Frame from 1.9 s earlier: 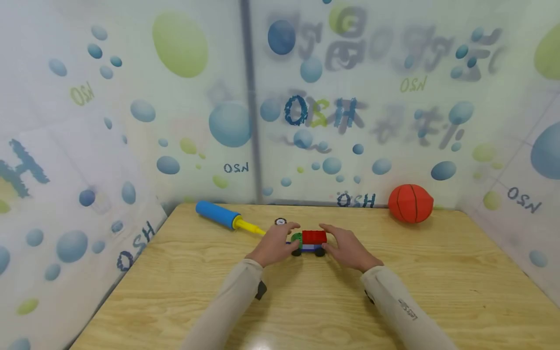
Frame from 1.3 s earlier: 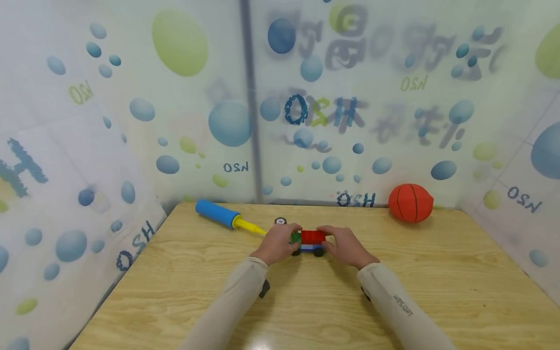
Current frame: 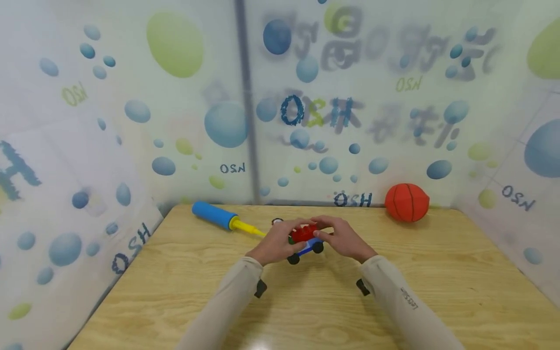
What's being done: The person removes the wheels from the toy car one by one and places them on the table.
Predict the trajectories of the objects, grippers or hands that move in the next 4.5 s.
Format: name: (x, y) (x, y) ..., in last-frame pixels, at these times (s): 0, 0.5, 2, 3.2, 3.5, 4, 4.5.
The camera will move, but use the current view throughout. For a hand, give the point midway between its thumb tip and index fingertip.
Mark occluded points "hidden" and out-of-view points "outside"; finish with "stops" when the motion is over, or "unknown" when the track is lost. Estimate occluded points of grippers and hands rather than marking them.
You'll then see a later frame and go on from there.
toy block car: (304, 240) (300, 237) (300, 241) (295, 237) stops
black toy wheel: (318, 248) (314, 233) (314, 232) (325, 226) (327, 223) stops
left hand: (306, 235) (301, 224) (306, 229) (298, 224) stops
right hand: (306, 227) (309, 222) (303, 233) (316, 226) (318, 224) (324, 224) (324, 226)

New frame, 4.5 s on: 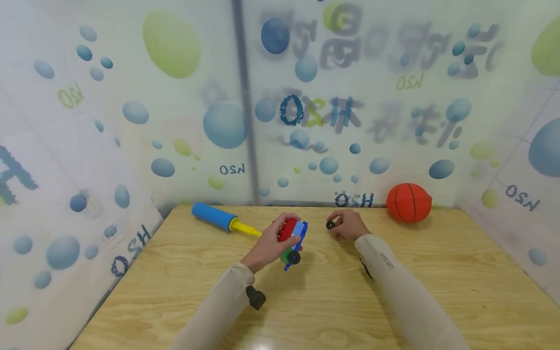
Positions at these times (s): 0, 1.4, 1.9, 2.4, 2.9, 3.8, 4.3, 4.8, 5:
right hand: (324, 227) (320, 227) (322, 228) (326, 224) (323, 222) (308, 235) (298, 250) (292, 256) (288, 256)

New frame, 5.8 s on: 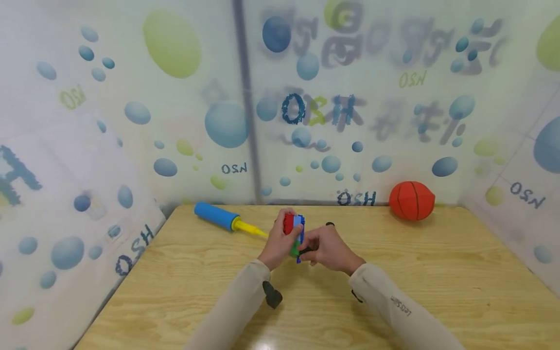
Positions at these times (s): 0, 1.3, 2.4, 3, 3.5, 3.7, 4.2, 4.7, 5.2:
black toy wheel: (304, 252) (336, 230) (341, 227) stops
right hand: (293, 256) (330, 232) (335, 228) (334, 229) (333, 228) (334, 228) (338, 224) (323, 229) (299, 239)

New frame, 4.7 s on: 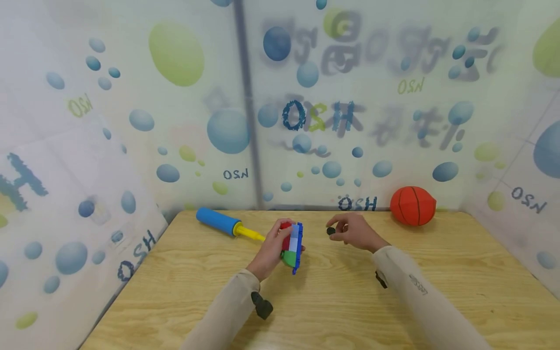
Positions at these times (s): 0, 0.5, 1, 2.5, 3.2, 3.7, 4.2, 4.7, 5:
toy block car: (292, 245) (294, 245) (292, 241) (299, 235) (305, 246) (303, 250) (304, 250) (302, 245) (301, 246)
black toy wheel: hidden hidden hidden hidden (320, 256) (323, 252) (321, 245) (317, 235) (317, 236)
black toy wheel: hidden hidden hidden (288, 240) (292, 263) (297, 267) (300, 266) (301, 261) (301, 261)
left hand: (288, 224) (287, 225) (285, 220) (285, 222) (304, 236) (307, 242) (307, 237) (302, 232) (302, 232)
right hand: (324, 234) (300, 244) (290, 260) (296, 239) (305, 239) (310, 233) (313, 230) (313, 235) (309, 236)

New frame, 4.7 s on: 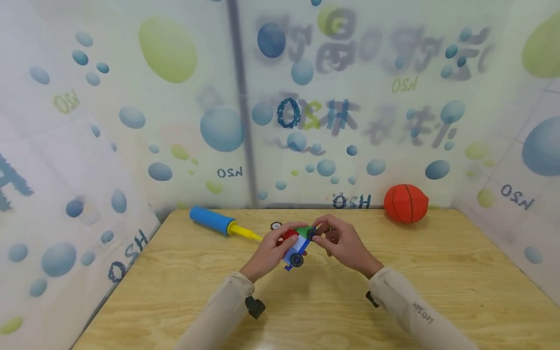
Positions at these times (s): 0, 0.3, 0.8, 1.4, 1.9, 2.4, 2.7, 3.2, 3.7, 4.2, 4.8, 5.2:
toy block car: (297, 244) (296, 244) (296, 247) (298, 248) (296, 243) (288, 237) stops
black toy wheel: (312, 233) (312, 235) (313, 236) (315, 238) (312, 235) (319, 229) (328, 229) (340, 229) (347, 228) stops
black toy wheel: (297, 260) (296, 260) (298, 262) (299, 264) (298, 259) (289, 253) (286, 251) (288, 254) stops
left hand: (297, 230) (297, 230) (299, 233) (304, 234) (301, 229) (292, 223) (288, 222) (290, 225) stops
right hand: (308, 233) (304, 234) (303, 237) (305, 241) (303, 238) (310, 231) (320, 232) (334, 232) (340, 230) stops

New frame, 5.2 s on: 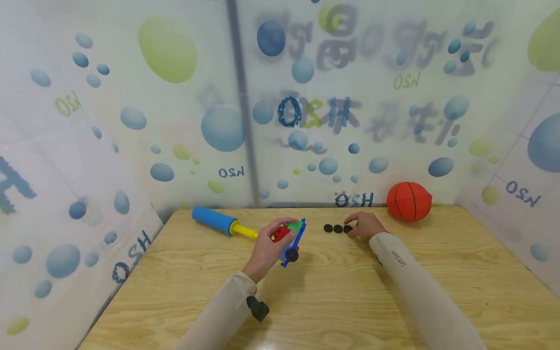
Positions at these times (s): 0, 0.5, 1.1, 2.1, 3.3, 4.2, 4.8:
black toy wheel: (291, 255) (292, 253) (293, 252) (302, 252) (301, 252) (321, 246) (342, 237)
left hand: (292, 226) (291, 225) (288, 222) (292, 220) (302, 224) (295, 235) (300, 241)
right hand: (342, 230) (337, 228) (317, 237) (293, 251) (291, 257) (311, 249) (337, 241)

